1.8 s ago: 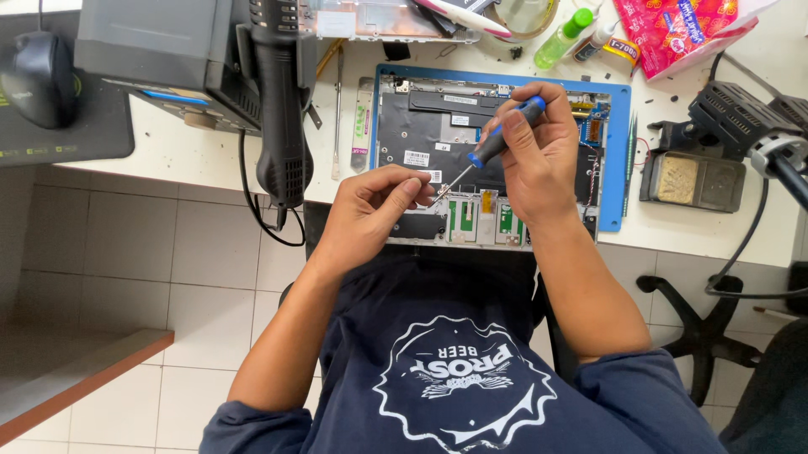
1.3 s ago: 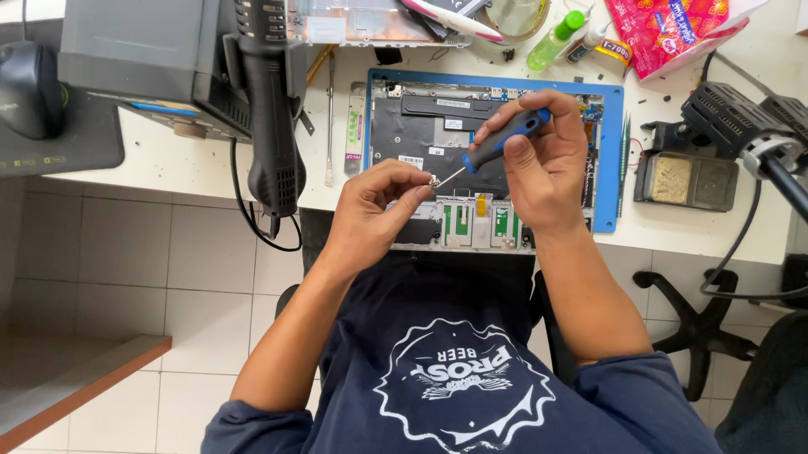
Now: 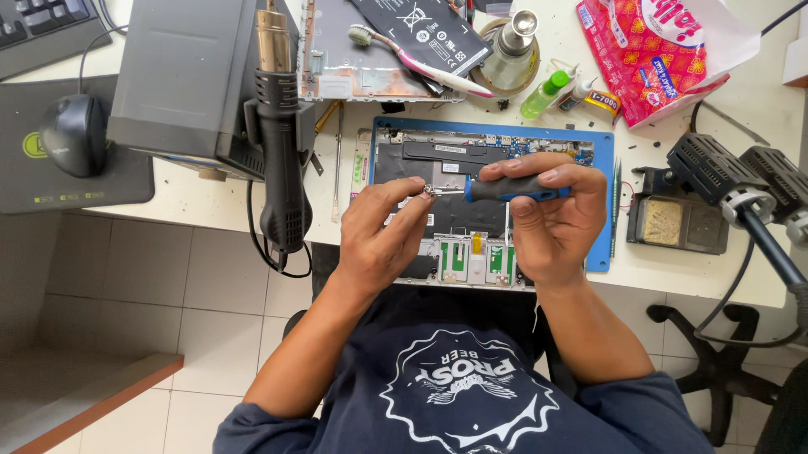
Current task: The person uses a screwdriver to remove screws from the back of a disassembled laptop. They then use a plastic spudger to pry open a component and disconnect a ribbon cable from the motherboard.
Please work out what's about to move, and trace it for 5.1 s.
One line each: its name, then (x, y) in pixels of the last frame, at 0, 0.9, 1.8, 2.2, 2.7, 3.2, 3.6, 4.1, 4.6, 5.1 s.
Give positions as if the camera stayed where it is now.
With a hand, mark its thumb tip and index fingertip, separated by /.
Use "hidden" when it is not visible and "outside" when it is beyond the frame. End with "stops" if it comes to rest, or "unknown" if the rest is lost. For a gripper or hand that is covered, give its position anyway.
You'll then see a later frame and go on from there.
blue and black screwdriver: (501, 189) (495, 186) (503, 189) (529, 206) (525, 231) (520, 241) (490, 258) (474, 264) (467, 270) (446, 278)
left hand: (424, 196)/(433, 196) (381, 201)/(396, 201) (405, 203)/(415, 201) (414, 215)/(419, 199) (439, 265)/(422, 245) (437, 270)/(420, 245) (431, 265)/(425, 246) (432, 265)/(424, 244) (432, 267)/(425, 244) (429, 264)/(423, 265)
right hand: (521, 197)/(548, 186) (536, 183)/(559, 166) (529, 196)/(560, 177) (565, 210)/(598, 194) (549, 230)/(580, 214) (542, 237)/(566, 219) (493, 259)/(507, 240) (470, 265)/(480, 247) (462, 272)/(470, 253) (441, 290)/(424, 284)

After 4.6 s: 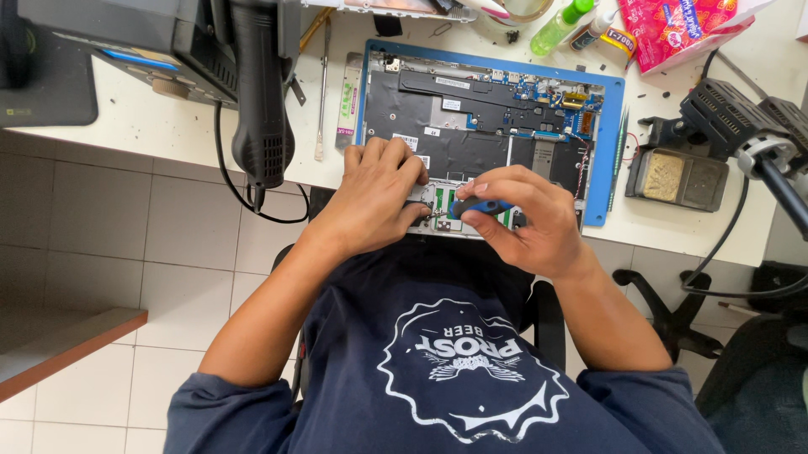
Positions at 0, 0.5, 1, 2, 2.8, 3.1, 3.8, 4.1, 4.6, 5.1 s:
blue and black screwdriver: (470, 208) (449, 213) (444, 215) (445, 228) (436, 238) (446, 227) (446, 224) (441, 225) (443, 228) (447, 219)
left hand: (423, 212)/(417, 186) (419, 210)/(413, 209) (425, 227)/(426, 207) (432, 219)/(430, 223) (431, 217)/(430, 225) (430, 223)/(432, 219) (383, 219)/(424, 167) (374, 211)/(418, 161) (371, 195)/(402, 148) (378, 192)/(402, 144)
right hand: (464, 211)/(475, 189) (443, 226)/(424, 219) (421, 233)/(440, 206) (428, 246)/(433, 218) (438, 238)/(411, 236) (436, 240)/(408, 222) (428, 239)/(429, 215) (429, 238)/(415, 215) (430, 240)/(409, 214) (436, 236)/(420, 207)

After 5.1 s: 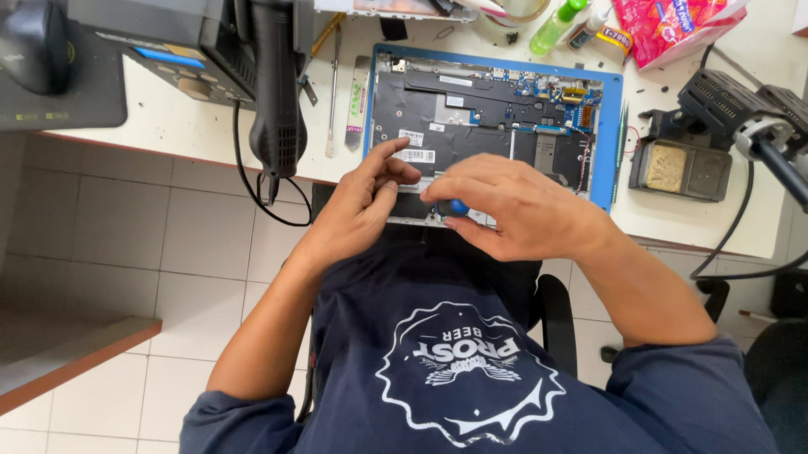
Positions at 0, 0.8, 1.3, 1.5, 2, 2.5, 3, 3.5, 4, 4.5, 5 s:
blue and black screwdriver: (452, 207) (456, 201) (466, 137) (462, 138) (452, 133) (453, 130) (457, 125) (461, 125) (464, 126) stops
left hand: (387, 187)/(409, 142) (392, 186)/(410, 145) (355, 163)/(366, 139) (358, 161)/(367, 138) (376, 152)/(385, 145) (374, 150)/(385, 144) (389, 148)/(395, 143) (392, 150)/(393, 147) (387, 145)/(390, 150) (372, 139)/(387, 160) (371, 143)/(386, 163)
right hand: (443, 224)/(427, 195) (448, 216)/(434, 188) (460, 146)/(481, 93) (458, 147)/(483, 86) (459, 143)/(488, 98) (462, 140)/(490, 98) (466, 130)/(494, 96) (472, 127)/(501, 98) (479, 128)/(507, 103) (489, 127)/(518, 98) (487, 131)/(517, 100)

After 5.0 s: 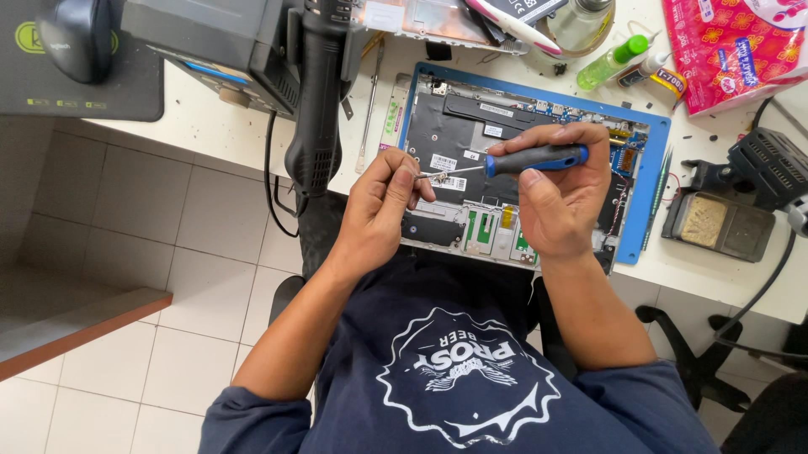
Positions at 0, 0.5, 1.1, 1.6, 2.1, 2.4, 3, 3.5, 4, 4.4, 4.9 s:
blue and black screwdriver: (508, 164) (504, 171) (457, 184) (445, 186) (406, 215) (401, 209) (405, 194) (398, 204) (399, 194) (397, 210) (400, 206)
left hand: (404, 167)/(417, 187) (402, 165)/(410, 181) (375, 186)/(392, 176) (374, 187)/(392, 175) (417, 215)/(413, 200) (404, 201)/(409, 208) (401, 200)/(412, 208) (402, 202)/(410, 204) (400, 202)/(409, 198) (399, 204)/(404, 200) (388, 200)/(407, 193)
right hand: (527, 169)/(563, 141) (514, 178)/(556, 158) (457, 192)/(474, 157) (444, 194)/(448, 161) (389, 214)/(391, 196) (371, 229)/(385, 195) (393, 213)/(365, 210) (377, 221)/(373, 187) (381, 211)/(371, 184) (391, 213)/(359, 192) (405, 214)/(377, 199)

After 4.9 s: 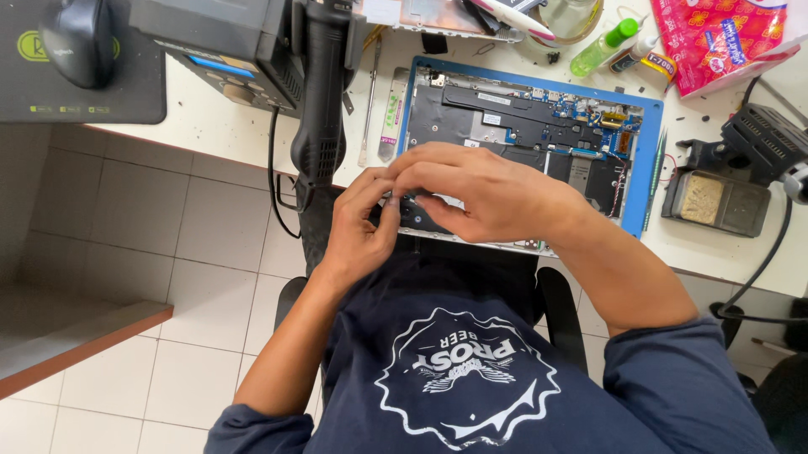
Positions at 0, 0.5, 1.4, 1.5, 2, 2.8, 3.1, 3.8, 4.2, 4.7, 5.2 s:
blue and black screwdriver: (408, 193) (404, 197) (407, 202) (410, 205) (411, 200) (413, 193) (411, 191) (405, 178) (408, 188) (411, 202) (542, 163)
left hand: (394, 192)/(412, 184) (395, 198)/(416, 184) (406, 192)/(409, 192) (407, 193)/(416, 196) (390, 196)/(411, 174) (383, 198)/(395, 152) (385, 194)/(398, 156) (384, 195)/(396, 149) (378, 201)/(398, 162) (384, 196)/(389, 162) (427, 183)/(434, 151)
right hand: (413, 201)/(385, 187) (396, 220)/(384, 191) (397, 200)/(374, 192) (393, 203)/(387, 186) (417, 207)/(384, 191) (394, 201)/(404, 171) (394, 187)/(407, 163) (394, 185)/(416, 150) (405, 199)/(397, 181) (393, 204)/(398, 187) (492, 175)/(502, 155)

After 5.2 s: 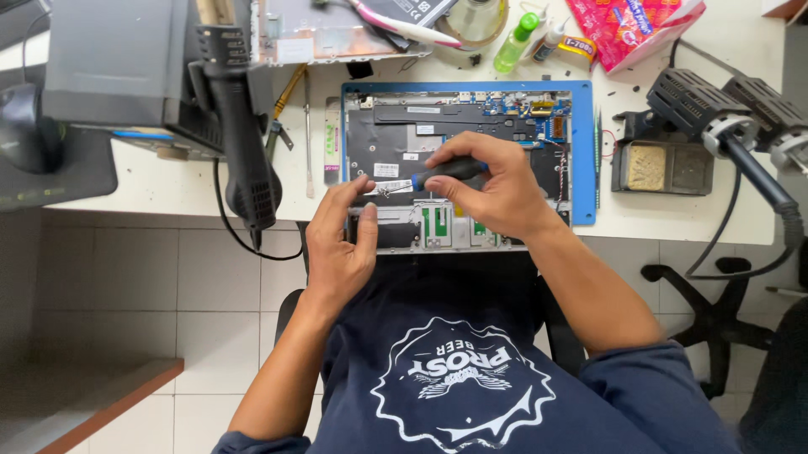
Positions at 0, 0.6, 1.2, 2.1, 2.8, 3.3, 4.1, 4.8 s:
blue and black screwdriver: (432, 179) (477, 180) (570, 152) (611, 140) stops
left hand: (367, 206)/(367, 175) (423, 186)/(420, 147) (485, 174)/(485, 118) (483, 198)/(497, 173) (484, 220)/(485, 215) (479, 220)/(480, 218) (477, 215)/(478, 212) (479, 215)/(481, 218)
right hand: (423, 189)/(428, 168) (458, 195)/(458, 179) (525, 177)/(530, 157) (570, 162)/(580, 147) (499, 216)/(495, 212) (493, 211)/(493, 209) (484, 211)/(489, 214) (491, 215)/(494, 212)

